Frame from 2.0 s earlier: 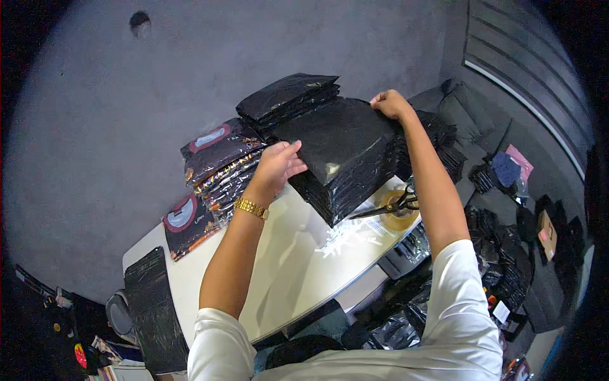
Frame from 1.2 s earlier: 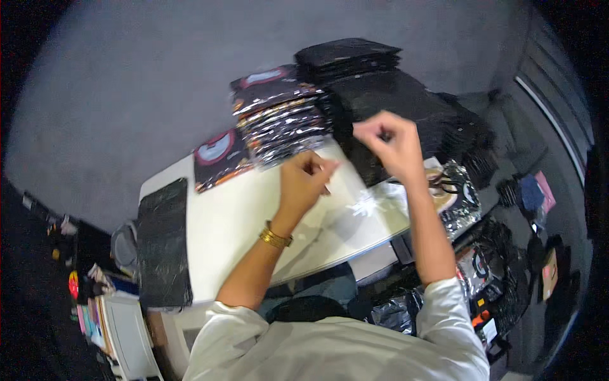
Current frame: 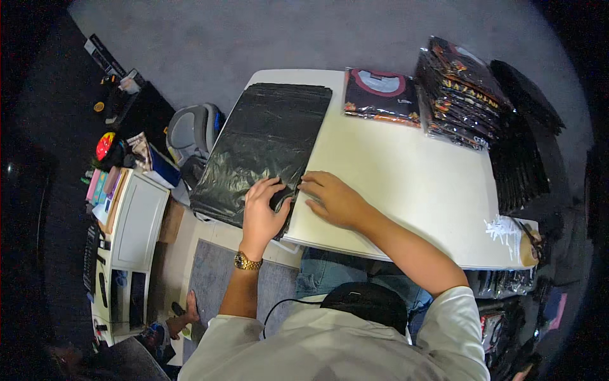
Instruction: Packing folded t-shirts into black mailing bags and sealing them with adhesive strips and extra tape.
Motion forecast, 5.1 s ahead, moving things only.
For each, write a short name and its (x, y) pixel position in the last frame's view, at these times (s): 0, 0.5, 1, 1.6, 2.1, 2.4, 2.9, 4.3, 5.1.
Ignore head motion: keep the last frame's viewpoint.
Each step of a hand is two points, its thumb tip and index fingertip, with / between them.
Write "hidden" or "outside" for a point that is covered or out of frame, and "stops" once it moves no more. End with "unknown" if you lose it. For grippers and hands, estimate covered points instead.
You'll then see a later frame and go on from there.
black mailing bag: (266, 152) (266, 152) (265, 156) (271, 154) (343, 174) (390, 177) (390, 182) (392, 187) (392, 187)
left hand: (287, 200)/(282, 187) (281, 193)/(279, 190) (288, 193)/(282, 190) (278, 180)/(276, 182) (381, 169)/(387, 170) (385, 188)/(386, 162) (392, 217)/(386, 192) (348, 157)/(343, 155) (377, 145)/(368, 154)
right hand: (310, 204)/(303, 188) (310, 205)/(301, 190) (308, 206)/(298, 188) (309, 204)/(300, 186) (376, 216)/(389, 188) (438, 187)/(444, 174) (437, 176)/(457, 149) (413, 188)/(418, 172) (391, 118)/(392, 107)

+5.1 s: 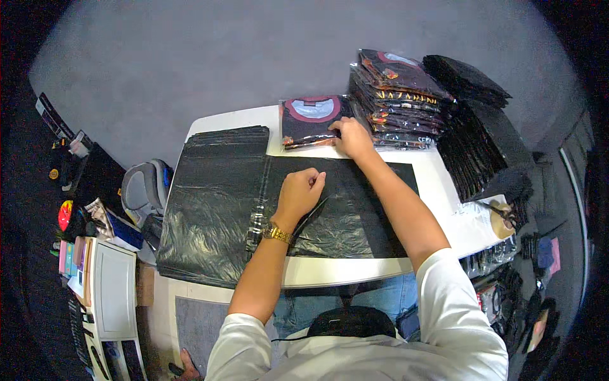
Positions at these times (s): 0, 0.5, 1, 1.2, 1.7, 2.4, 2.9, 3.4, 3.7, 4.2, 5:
wrapped dark t-shirt with maroon collar: (316, 122) (319, 143) (349, 218) (347, 217) (346, 215) (346, 217) (344, 215) (328, 223) (261, 175) (223, 187) (221, 189)
left hand: (323, 173)/(316, 184) (277, 151)/(295, 160) (314, 225)/(297, 200) (344, 211)/(339, 183) (340, 199)/(324, 173) (347, 216)/(335, 187) (345, 192)/(337, 170) (322, 199)/(319, 189) (235, 170)/(232, 155) (201, 182)/(195, 168) (198, 184)/(194, 170)
right hand: (333, 141)/(332, 129) (345, 157)/(342, 152) (369, 242)/(380, 236) (351, 202)/(354, 182) (356, 198)/(364, 172) (358, 221)/(369, 192) (368, 229)/(382, 196) (374, 224)/(391, 193) (338, 220)/(344, 192) (292, 216)/(291, 195) (299, 206)/(297, 204)

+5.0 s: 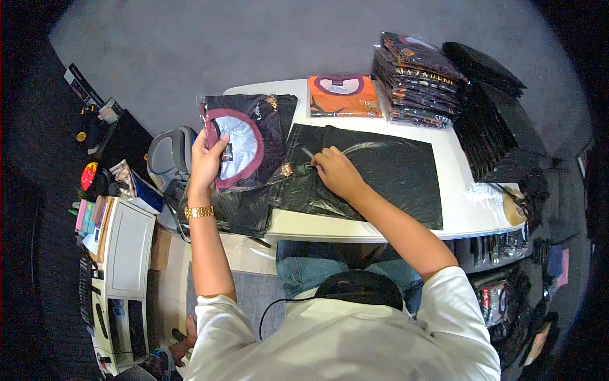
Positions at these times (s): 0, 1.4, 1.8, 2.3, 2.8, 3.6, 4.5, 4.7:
black mailing bag: (360, 175) (359, 176) (364, 175) (362, 175) (360, 172) (366, 169) (367, 175) (368, 164)
wrapped dark t-shirt with maroon collar: (247, 142) (246, 140) (253, 145) (247, 154) (248, 153) (258, 161) (271, 166) (275, 159)
left hand: (227, 135)/(225, 124) (228, 135)/(224, 122) (231, 138)/(227, 125) (226, 142)/(225, 132) (225, 142)/(225, 132) (241, 145)/(243, 137) (256, 146)/(259, 145) (260, 141)/(265, 139)
right hand: (318, 167)/(317, 164) (312, 170)/(309, 163) (310, 173)/(305, 163) (307, 180)/(296, 174) (302, 183)/(297, 178) (299, 166)/(299, 159) (303, 126)/(305, 127) (302, 120)/(303, 122)

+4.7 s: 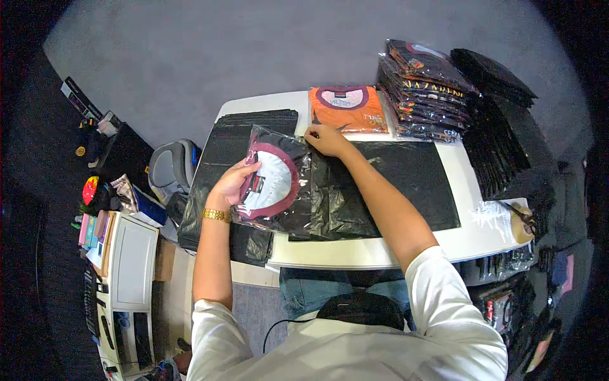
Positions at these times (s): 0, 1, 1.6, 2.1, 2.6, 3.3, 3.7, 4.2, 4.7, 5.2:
wrapped dark t-shirt with maroon collar: (276, 181) (287, 190) (294, 195) (297, 189) (294, 186) (290, 191) (293, 192) (302, 187) (314, 183) (319, 174)
left hand: (260, 162)/(265, 159) (263, 162)/(276, 162) (278, 175)/(278, 161) (279, 171)/(281, 162) (273, 157)/(274, 153) (273, 155)/(278, 151) (277, 149)/(285, 148) (284, 147)/(291, 146) (296, 145)/(303, 140) (301, 146)/(308, 142)
right hand: (303, 137)/(305, 138) (323, 230)/(322, 223) (305, 243)/(308, 233) (312, 138)/(316, 138) (310, 134)/(316, 136) (303, 175)/(306, 161) (316, 237)/(317, 231) (308, 231)/(310, 224) (322, 132)/(325, 128) (314, 132)/(318, 131)

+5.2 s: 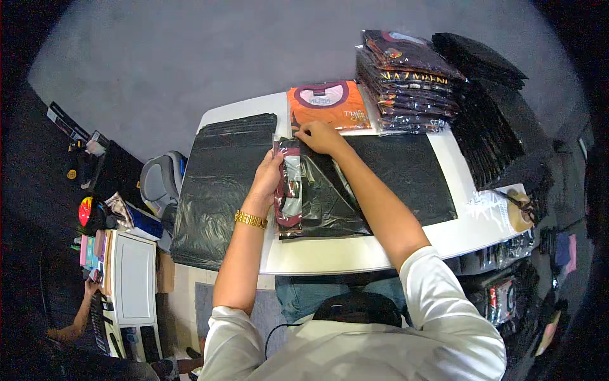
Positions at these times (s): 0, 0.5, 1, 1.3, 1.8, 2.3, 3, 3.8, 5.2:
black mailing bag: (369, 185) (365, 180) (362, 186) (362, 183) (362, 186) (362, 183) (343, 162) (350, 164) (347, 140)
wrapped dark t-shirt with maroon collar: (290, 187) (299, 201) (287, 216) (287, 216) (287, 216) (280, 212) (283, 172) (404, 132) hidden
left hand: (281, 151)/(289, 146) (296, 155)/(305, 151) (291, 202)/(286, 187) (328, 207)/(314, 178) (309, 239)/(297, 218) (305, 242)/(296, 221) (288, 182)/(286, 180) (268, 101)/(285, 103) (293, 129)/(297, 127)
right hand: (295, 135)/(300, 133) (293, 130)/(299, 131) (313, 157)/(310, 139) (363, 172)/(363, 148) (311, 153)/(310, 138) (314, 154)/(315, 147) (352, 115)/(352, 97) (420, 114)/(426, 121) (408, 108)/(404, 97)

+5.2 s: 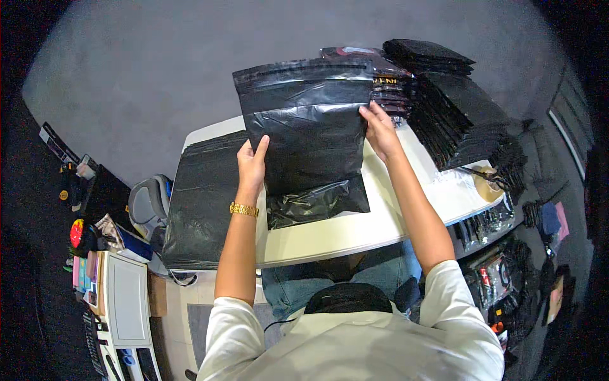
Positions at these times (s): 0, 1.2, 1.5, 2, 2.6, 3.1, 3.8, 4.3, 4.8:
black mailing bag: (309, 141) (306, 136) (309, 172) (315, 187) (318, 189) (319, 190) (315, 187) (318, 180) (319, 182)
left hand: (263, 137)/(267, 136) (204, 111)/(221, 125) (232, 130)/(242, 141) (267, 144)/(267, 151) (274, 177)/(270, 167) (287, 226)/(274, 202) (293, 232)/(275, 209) (326, 172)/(310, 159) (301, 159)/(288, 147)
right hand: (358, 107)/(355, 99) (397, 73)/(393, 80) (339, 102)/(345, 109) (350, 130)/(355, 132) (343, 172)/(352, 150) (363, 209)/(368, 184) (353, 212)/(357, 188) (317, 179)/(320, 159) (328, 163)/(336, 145)

